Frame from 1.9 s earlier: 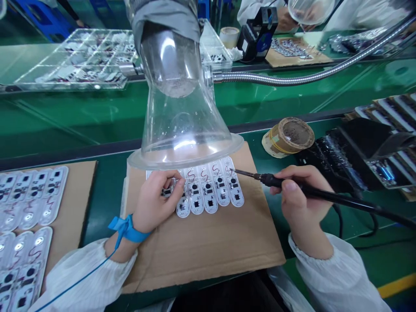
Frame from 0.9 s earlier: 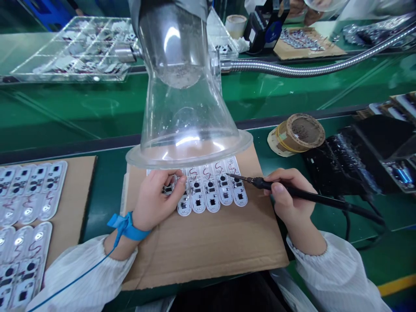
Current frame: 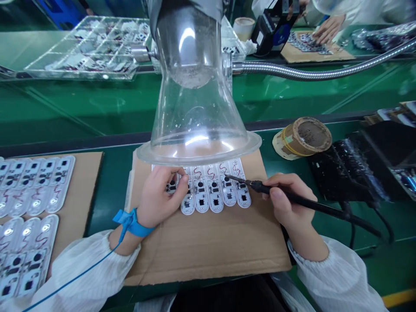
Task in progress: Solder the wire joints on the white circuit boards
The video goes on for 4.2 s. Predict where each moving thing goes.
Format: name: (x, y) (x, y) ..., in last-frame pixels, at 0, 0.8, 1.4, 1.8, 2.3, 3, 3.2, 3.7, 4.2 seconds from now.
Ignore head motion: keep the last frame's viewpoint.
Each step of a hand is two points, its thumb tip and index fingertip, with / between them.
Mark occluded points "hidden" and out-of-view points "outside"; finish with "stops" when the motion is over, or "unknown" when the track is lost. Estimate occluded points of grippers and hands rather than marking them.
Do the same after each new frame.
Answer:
black soldering iron: (284, 194) (272, 197) (268, 198) (267, 198) (263, 199) (285, 184) (276, 179) (267, 165) (255, 186)
thin solder wire: (188, 177) (186, 178) (189, 179) (188, 178) (190, 179) (129, 175) (128, 176) (153, 167) (175, 173)
left hand: (183, 175)/(184, 178) (180, 176)/(181, 180) (185, 177)/(186, 181) (181, 176)/(182, 180) (185, 177)/(186, 181) (125, 174)/(129, 173) (124, 175)/(129, 176) (147, 169)/(149, 169) (171, 173)/(173, 174)
right hand: (267, 187)/(265, 185) (253, 193)/(251, 189) (250, 193)/(250, 192) (249, 194)/(247, 190) (245, 194)/(245, 190) (284, 181)/(274, 177) (274, 177)/(265, 170) (253, 157)/(252, 159) (243, 181)/(241, 182)

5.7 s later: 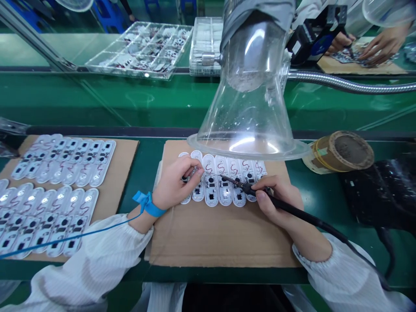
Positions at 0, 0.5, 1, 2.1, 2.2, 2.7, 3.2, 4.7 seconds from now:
black soldering iron: (270, 198) (269, 198) (263, 198) (255, 199) (255, 198) (262, 202) (255, 200) (244, 199)
thin solder wire: (203, 170) (194, 167) (197, 168) (193, 167) (193, 166) (179, 152) (176, 164) (180, 163)
left hand: (201, 169)/(202, 173) (191, 166)/(191, 170) (194, 167)/(194, 173) (191, 166)/(190, 172) (191, 167)/(191, 172) (175, 152)/(178, 155) (177, 161)/(171, 165) (178, 161)/(176, 164)
right hand: (256, 188)/(255, 189) (253, 190)/(252, 188) (244, 190)/(244, 189) (241, 188)/(238, 189) (242, 188)/(239, 189) (245, 190)/(243, 189) (236, 190)/(235, 185) (225, 188)/(223, 184)

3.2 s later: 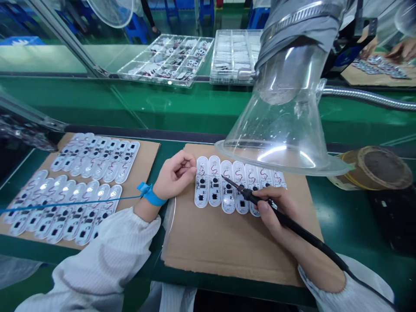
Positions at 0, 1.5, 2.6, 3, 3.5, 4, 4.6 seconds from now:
black soldering iron: (276, 213) (264, 210) (259, 207) (253, 208) (251, 208) (254, 208) (246, 207)
thin solder wire: (196, 170) (199, 168) (183, 170) stops
left hand: (198, 167)/(192, 170) (198, 167)/(196, 170) (181, 168)/(179, 169) (186, 172)/(183, 173) stops
right hand: (256, 201)/(254, 196) (244, 198)/(241, 193) (245, 190)/(242, 191) (237, 193)/(235, 192) (234, 194)/(232, 193) (238, 195)/(237, 193) (230, 192)/(226, 192)

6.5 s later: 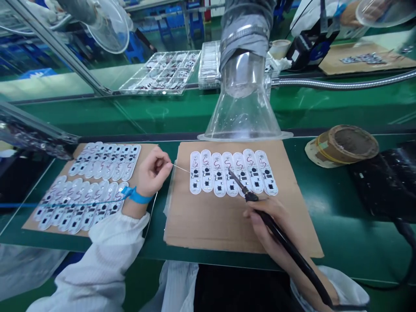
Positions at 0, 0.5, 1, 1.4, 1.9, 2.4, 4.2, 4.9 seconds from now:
black soldering iron: (268, 221) (253, 215) (249, 215) (250, 215) (251, 216) (249, 216) (334, 213) (333, 228)
thin solder wire: (174, 166) (173, 166) (174, 168) (173, 166) (174, 168) (175, 168) hidden (235, 179)
right hand: (251, 210)/(248, 202) (240, 209)/(242, 205) (239, 211)/(240, 206) (239, 211)/(240, 206) (240, 210)/(241, 206) (237, 212)/(237, 205) (325, 206)/(320, 204) (307, 217)/(306, 216)

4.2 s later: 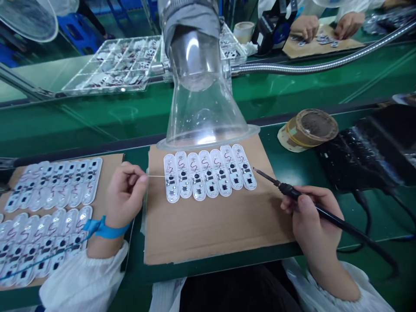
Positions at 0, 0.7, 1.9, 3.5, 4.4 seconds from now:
black soldering iron: (306, 201) (306, 214) (302, 211) hidden outside
thin solder wire: hidden (211, 182) (210, 181) (143, 191) (146, 195)
right hand: (298, 193)/(294, 191) (284, 206)/(283, 205) (281, 205)/(280, 203) unknown

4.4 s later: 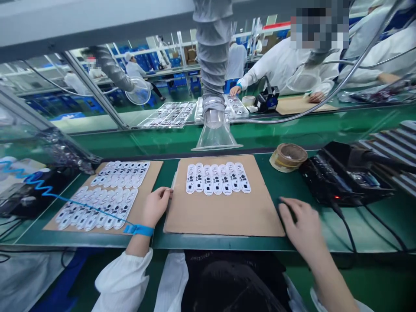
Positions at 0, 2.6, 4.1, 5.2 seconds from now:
thin solder wire: (172, 187) (76, 254) (181, 216) (198, 216)
row of eight white circuit boards: (96, 209) (112, 206) (218, 191) (220, 193)
brown cardboard sheet: (222, 197) hidden hidden (224, 188)
left hand: (170, 189)/(172, 193) (87, 203)/(86, 198) (187, 204)/(191, 189) (183, 211)/(205, 204)

